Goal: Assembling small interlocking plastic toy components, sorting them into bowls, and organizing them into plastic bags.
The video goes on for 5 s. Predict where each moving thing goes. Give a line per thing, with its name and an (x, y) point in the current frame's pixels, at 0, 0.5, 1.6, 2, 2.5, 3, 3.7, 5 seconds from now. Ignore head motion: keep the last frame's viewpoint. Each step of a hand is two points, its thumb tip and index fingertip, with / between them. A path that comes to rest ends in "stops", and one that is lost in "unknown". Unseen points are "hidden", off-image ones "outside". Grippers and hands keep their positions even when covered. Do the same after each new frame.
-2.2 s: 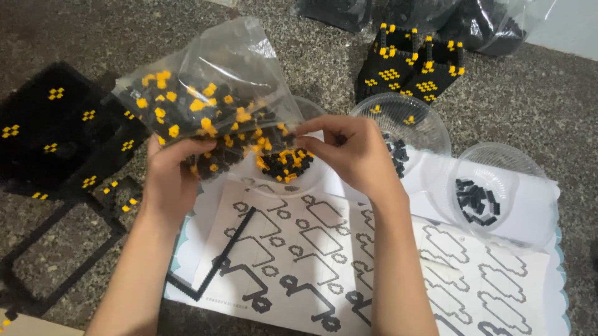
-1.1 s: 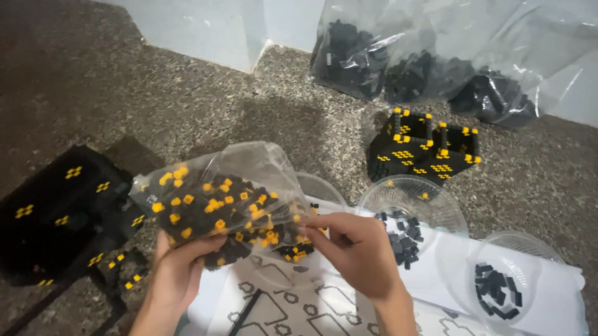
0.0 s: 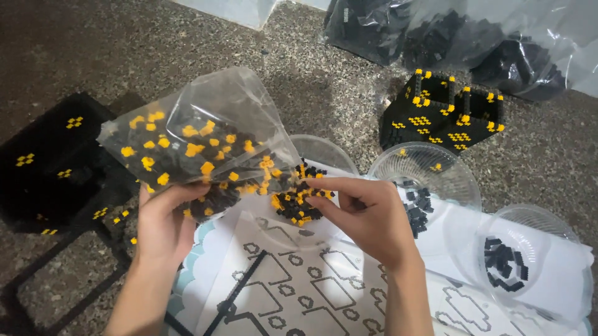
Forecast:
clear plastic bag of black and yellow bricks: (204, 145) (210, 153) (215, 154) (210, 148) (211, 151) stops
left hand: (208, 196)/(188, 155) (211, 201)/(200, 166) (218, 202)/(206, 158) (213, 201)/(202, 166) (212, 204)/(199, 165) (214, 205)/(203, 165) (210, 206)/(201, 170) (213, 208)/(202, 171)
right hand: (317, 204)/(313, 181) (299, 212)/(294, 183) (300, 215)/(306, 188) (296, 217)/(301, 176) (295, 217)/(297, 183) (293, 216)/(295, 193) (306, 210)/(309, 187) (302, 208)/(305, 191)

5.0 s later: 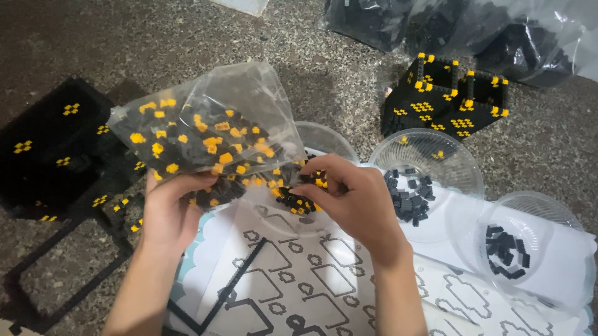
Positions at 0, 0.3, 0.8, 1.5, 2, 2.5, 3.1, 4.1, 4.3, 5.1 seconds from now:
left hand: (212, 191)/(200, 154) (207, 185)/(192, 148) (209, 187)/(198, 151) (209, 184)/(199, 148) (211, 187)/(202, 155) (216, 182)/(207, 143) (211, 183)/(200, 146) (207, 185)/(198, 152) (211, 185)/(202, 149) (204, 185)/(196, 148)
right hand: (301, 190)/(304, 172) (301, 194)/(302, 169) (286, 203)/(287, 172) (295, 201)/(298, 176) (297, 199)/(298, 180) (293, 200)/(291, 174) (293, 202)/(294, 177) (292, 203)/(293, 177) (290, 205)/(290, 183) (299, 200)/(297, 176)

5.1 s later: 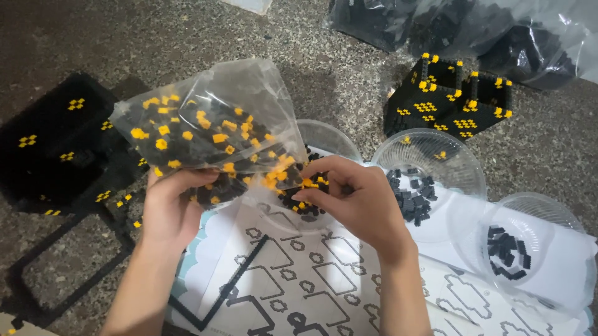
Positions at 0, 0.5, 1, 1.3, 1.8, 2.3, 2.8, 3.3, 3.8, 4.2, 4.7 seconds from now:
clear plastic bag of black and yellow bricks: (213, 133) (213, 132) (214, 134) (218, 133) (217, 134) (214, 135) (216, 138) (211, 132) (208, 131) (208, 131) (201, 123)
left hand: (207, 183)/(199, 145) (216, 181)/(206, 138) (216, 181)/(206, 139) (222, 181)/(212, 141) (220, 185)/(211, 147) (217, 182)/(206, 140) (219, 186)/(209, 145) (213, 184)/(200, 144) (211, 184)/(199, 144) (211, 184)/(202, 145) (199, 180)/(191, 144)
right hand: (302, 198)/(301, 174) (292, 202)/(291, 167) (290, 202)/(290, 170) (297, 199)/(299, 167) (294, 204)/(300, 177) (290, 208)/(292, 176) (289, 212)/(292, 181) (291, 208)/(297, 174) (299, 205)/(303, 181) (292, 207)/(294, 164) (307, 197)/(306, 171)

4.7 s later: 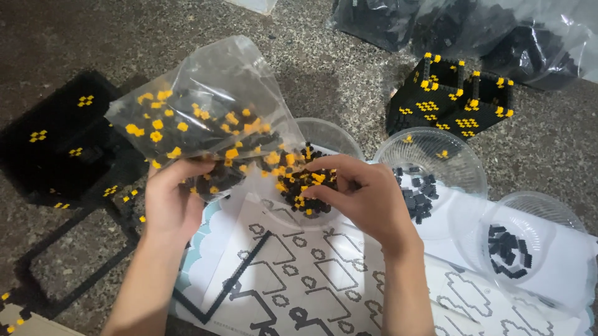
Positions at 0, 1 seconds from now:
clear plastic bag of black and yellow bricks: (207, 119) (279, 123)
left hand: (205, 176)/(198, 141) (226, 178)/(191, 108)
right hand: (310, 193)/(310, 168) (294, 174)/(318, 196)

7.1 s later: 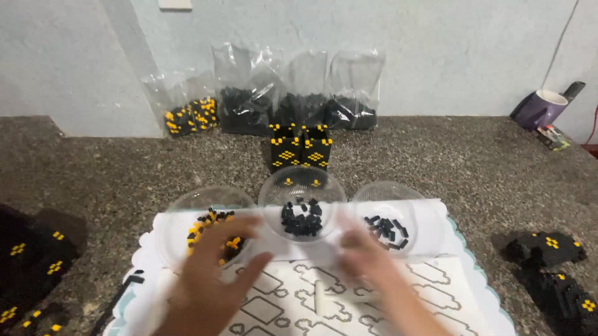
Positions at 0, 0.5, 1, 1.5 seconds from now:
small black brick piece: hidden (306, 252) (306, 264) (301, 272)
left hand: (261, 266)/(239, 231) (268, 263)/(266, 251) (286, 281)/(285, 264) (249, 269)/(265, 252)
right hand: (382, 248)/(383, 247) (303, 265)/(295, 245) (302, 271)/(304, 267) (297, 279)/(300, 279)

